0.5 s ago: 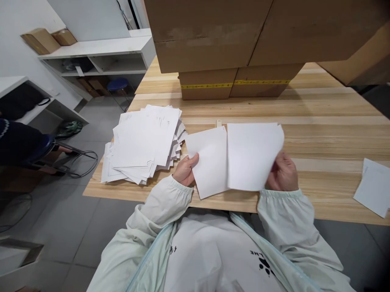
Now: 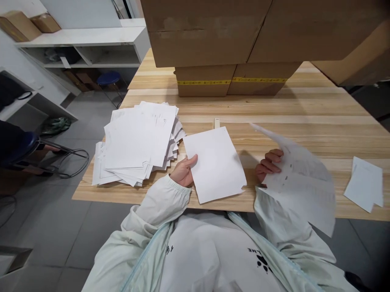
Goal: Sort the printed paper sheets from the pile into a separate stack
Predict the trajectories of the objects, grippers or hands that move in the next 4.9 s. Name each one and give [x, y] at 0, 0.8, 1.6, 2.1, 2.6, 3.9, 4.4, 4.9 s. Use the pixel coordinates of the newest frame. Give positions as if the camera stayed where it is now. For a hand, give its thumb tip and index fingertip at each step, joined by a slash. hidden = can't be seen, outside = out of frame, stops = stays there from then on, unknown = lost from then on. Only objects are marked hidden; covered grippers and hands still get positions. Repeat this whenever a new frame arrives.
blank white paper sheets: [215, 165] [238, 155] [233, 158] [231, 175] [232, 161] [228, 163] [244, 151] [266, 136]
left hand: [199, 155]/[204, 149] [215, 158]/[219, 161] [224, 151]/[218, 143] [210, 166]/[213, 161] [213, 155]/[216, 152] [205, 160]/[205, 159] [172, 161]/[176, 157] [151, 166]/[143, 150]

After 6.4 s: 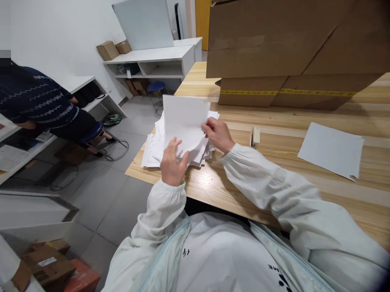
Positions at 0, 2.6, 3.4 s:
blank white paper sheets: [184, 126] [265, 157] [283, 152]
left hand: [187, 150]/[181, 141] [245, 150]/[247, 149] [258, 154]/[255, 154]
right hand: [202, 124]/[203, 130] [294, 149]/[280, 151] [294, 157]/[309, 152]

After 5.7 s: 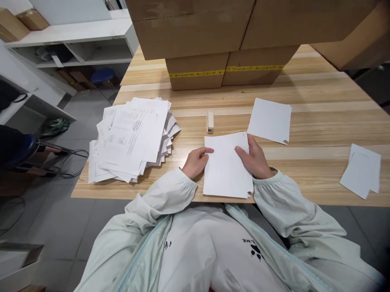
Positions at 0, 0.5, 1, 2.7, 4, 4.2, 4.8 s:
blank white paper sheets: [227, 165] [224, 156] [221, 164] hidden [272, 120] stops
printed paper sheets with oval stamp: [135, 133] [135, 133] [135, 133] [135, 133] [127, 140] [125, 138] [206, 146]
left hand: [207, 158]/[214, 152] [207, 149]/[211, 145] [207, 149]/[211, 144] [209, 154]/[210, 146] [147, 168]/[137, 155] [134, 163]/[138, 157] [191, 138]/[183, 124]
right hand: [235, 147]/[239, 133] [244, 130]/[248, 116] [198, 114]/[196, 114] unknown

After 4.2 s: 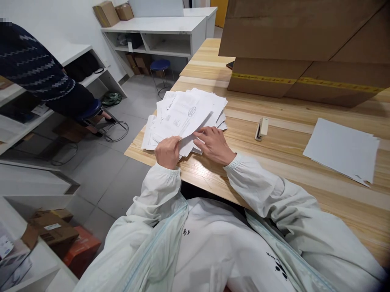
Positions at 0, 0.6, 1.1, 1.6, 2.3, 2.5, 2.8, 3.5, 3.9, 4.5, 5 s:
printed paper sheets with oval stamp: [183, 118] [258, 149] [259, 158] [260, 161] [263, 164] [263, 164] [265, 164] [274, 146] [273, 153] [265, 153] [270, 144]
left hand: [183, 143]/[185, 139] [249, 136]/[240, 121] [250, 148]/[245, 139] [252, 150]/[247, 144] [252, 153]/[249, 149] [252, 153]/[248, 149] [253, 153]/[250, 147] [250, 146]/[238, 131] [248, 140]/[241, 121] [253, 143]/[242, 147] [254, 143]/[251, 139]
right hand: [196, 139]/[192, 136] [279, 147]/[272, 148] [302, 141]/[290, 141] [306, 141]/[296, 144] [309, 148]/[301, 151] [310, 150]/[303, 146] [304, 148]/[306, 151] [283, 154]/[285, 157] [292, 148]/[283, 149] [294, 147]/[283, 155] [287, 147]/[294, 139]

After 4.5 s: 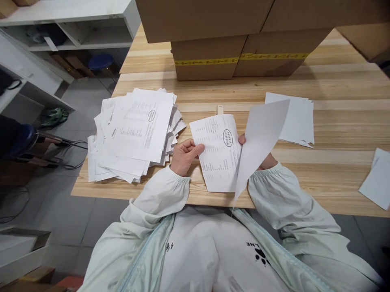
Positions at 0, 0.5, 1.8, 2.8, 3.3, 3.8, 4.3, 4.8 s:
printed paper sheets with oval stamp: [221, 152] [222, 143] [237, 170] [231, 162] [229, 159] [324, 98] [292, 125] [292, 125]
left hand: [206, 144]/[201, 148] [207, 145]/[206, 138] [217, 159]/[219, 154] [216, 146]/[217, 140] [207, 149]/[208, 147] [204, 161]/[206, 156] [161, 161]/[154, 149] [148, 152]/[150, 153]
right hand: [245, 138]/[241, 144] [239, 140]/[245, 127] [249, 148]/[256, 131] [209, 100]/[206, 104] [248, 104]/[247, 92] [323, 109]/[329, 104] [254, 126]/[258, 117] [165, 145]/[166, 144]

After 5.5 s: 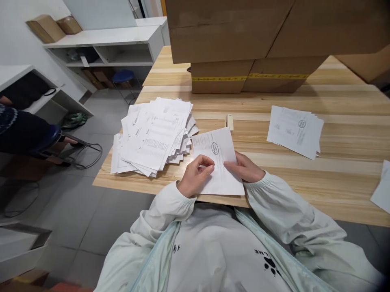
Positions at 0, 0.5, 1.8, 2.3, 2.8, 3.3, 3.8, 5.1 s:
printed paper sheets with oval stamp: [217, 161] [211, 158] [228, 159] [224, 160] [221, 161] [230, 157] [237, 151] [241, 162]
left hand: [216, 166]/[213, 166] [227, 162]/[215, 158] [200, 157]/[195, 149] [206, 159]/[187, 145] [208, 158]/[212, 148] [206, 154]/[218, 150] [225, 156]/[227, 154] unknown
right hand: [223, 162]/[216, 150] [211, 180]/[215, 147] [236, 162]/[232, 162] unknown

